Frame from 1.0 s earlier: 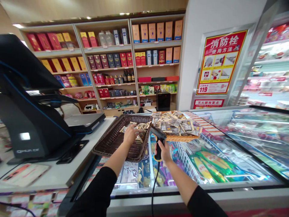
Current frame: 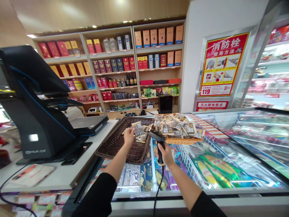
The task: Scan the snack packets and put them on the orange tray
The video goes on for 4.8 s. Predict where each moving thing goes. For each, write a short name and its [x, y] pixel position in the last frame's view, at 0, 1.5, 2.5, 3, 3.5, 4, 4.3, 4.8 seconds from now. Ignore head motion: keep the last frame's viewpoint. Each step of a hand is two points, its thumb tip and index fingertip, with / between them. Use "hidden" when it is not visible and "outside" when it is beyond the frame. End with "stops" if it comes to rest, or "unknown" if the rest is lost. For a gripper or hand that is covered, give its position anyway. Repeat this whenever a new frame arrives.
black and yellow barcode scanner: [159, 142] [160, 139] [157, 143] [181, 136] [169, 136] [162, 139] [157, 142] [157, 143]
small snack packet: hidden [134, 130] [139, 135] [162, 124] hidden hidden hidden hidden
small snack packet: hidden hidden hidden hidden [135, 128] [138, 130] [140, 133] [142, 135]
left hand: [134, 129]/[133, 132] [138, 135]/[136, 133] [139, 136]/[137, 132] [166, 131]/[167, 129] [141, 132]/[140, 132] [141, 135]/[138, 134] stops
right hand: [158, 143]/[159, 147] [158, 144]/[158, 148] [157, 144]/[157, 147] [182, 136]/[179, 138] [169, 137]/[167, 139] [160, 141]/[159, 145] [154, 146]/[155, 150] [155, 145]/[156, 149]

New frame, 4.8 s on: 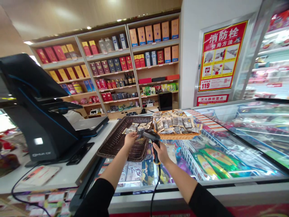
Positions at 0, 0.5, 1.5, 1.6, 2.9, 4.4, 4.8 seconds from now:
black and yellow barcode scanner: [154, 140] [180, 130] [158, 134] [158, 134] [157, 139] [160, 134] [159, 135]
small snack packet: [140, 133] [165, 118] hidden hidden hidden hidden hidden
left hand: [140, 135]/[138, 134] [161, 118]/[159, 114] [142, 132]/[145, 127] [139, 131]/[142, 128] [139, 134]/[140, 131] [147, 130]/[150, 125] [144, 127]/[143, 126]
right hand: [153, 142]/[154, 146] [178, 132]/[176, 135] [156, 136]/[156, 140] [155, 136]/[156, 140] [155, 141]/[155, 145] [160, 135]/[158, 139] [157, 136]/[157, 140]

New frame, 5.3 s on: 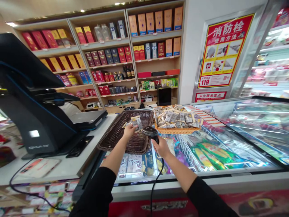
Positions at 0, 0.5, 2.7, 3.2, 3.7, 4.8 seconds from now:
black and yellow barcode scanner: [153, 135] [156, 135] [158, 132] [156, 134] [153, 136] [187, 129]
small snack packet: hidden hidden [140, 129] [137, 123] [148, 118] [173, 108]
left hand: [140, 125]/[137, 126] [138, 126]/[137, 127] [141, 132]/[137, 131] [139, 128]/[136, 126] unknown
right hand: [151, 140]/[152, 141] [154, 137]/[155, 140] [157, 134]/[158, 137] [155, 140]/[155, 141] [152, 143]/[153, 143] [187, 130]/[183, 132]

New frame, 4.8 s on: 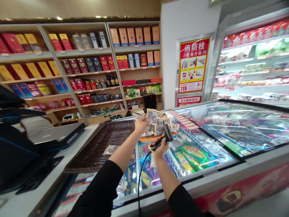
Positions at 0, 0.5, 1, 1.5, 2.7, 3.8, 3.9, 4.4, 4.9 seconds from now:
black and yellow barcode scanner: [165, 136] [165, 135] [141, 144] [131, 151] [167, 134] [137, 149] [139, 148] [138, 149] [151, 142]
small snack packet: [111, 149] [111, 149] [114, 152] [108, 143] [155, 115] hidden hidden hidden hidden
left hand: [150, 121]/[150, 119] [149, 122]/[149, 121] [115, 149]/[108, 148] [111, 138]/[109, 137] [152, 113]/[148, 111] [114, 167]/[110, 166] [117, 162]/[113, 161] [119, 156]/[114, 157] [125, 145]/[123, 142]
right hand: [165, 137]/[162, 140] [161, 137]/[159, 139] [138, 148]/[139, 150] [130, 158]/[132, 159] [169, 135]/[159, 135] [136, 151]/[137, 153] [138, 150]/[138, 153] [138, 150]/[138, 153] [151, 144]/[150, 147]

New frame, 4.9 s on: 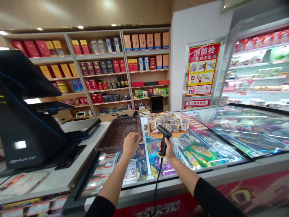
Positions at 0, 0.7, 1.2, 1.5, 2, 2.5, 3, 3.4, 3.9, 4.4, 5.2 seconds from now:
black and yellow barcode scanner: [164, 136] [181, 135] [174, 135] [149, 137] [149, 137] [156, 137] [186, 136] [184, 135] [156, 136] [151, 139] [164, 135]
small snack packet: hidden hidden [147, 118] [131, 127] [132, 125] [132, 130] [133, 136] stops
small snack packet: hidden hidden hidden hidden hidden hidden [156, 121] [154, 117] [136, 126] [137, 128] [135, 131]
right hand: [165, 137]/[163, 140] [181, 135]/[179, 138] [173, 136]/[172, 139] [148, 142]/[149, 144] [148, 143]/[149, 145] [156, 139]/[156, 142] [187, 136]/[184, 140] [185, 136]/[183, 140] [156, 141]/[156, 143] [151, 146]/[152, 147] [164, 138]/[164, 142]

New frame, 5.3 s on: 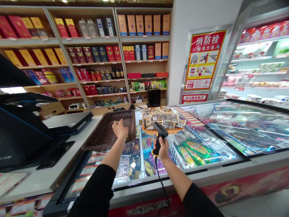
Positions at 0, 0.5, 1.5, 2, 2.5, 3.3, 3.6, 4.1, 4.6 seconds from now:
black and yellow barcode scanner: [160, 134] [176, 133] [147, 138] [147, 138] [154, 137] [169, 133] [169, 133] [169, 134] [145, 137]
small snack packet: hidden [147, 121] [133, 122] [134, 124] [125, 129] [120, 131] [120, 131] [120, 131] hidden
small snack packet: hidden hidden hidden hidden hidden [148, 118] [143, 119] [140, 118] [126, 122]
left hand: [127, 127]/[122, 120] [152, 128]/[152, 126] [131, 127]/[131, 123] [131, 128]/[133, 124] [127, 129]/[123, 123] [150, 124]/[147, 121] [145, 123]/[142, 122] [141, 120]/[138, 118] [127, 127]/[125, 123]
right hand: [160, 137]/[159, 140] [176, 134]/[175, 137] [146, 142]/[146, 145] [146, 143]/[146, 144] [154, 139]/[152, 143] [169, 135]/[167, 138] [169, 135]/[168, 139] [169, 136]/[168, 140] [144, 142]/[145, 146]

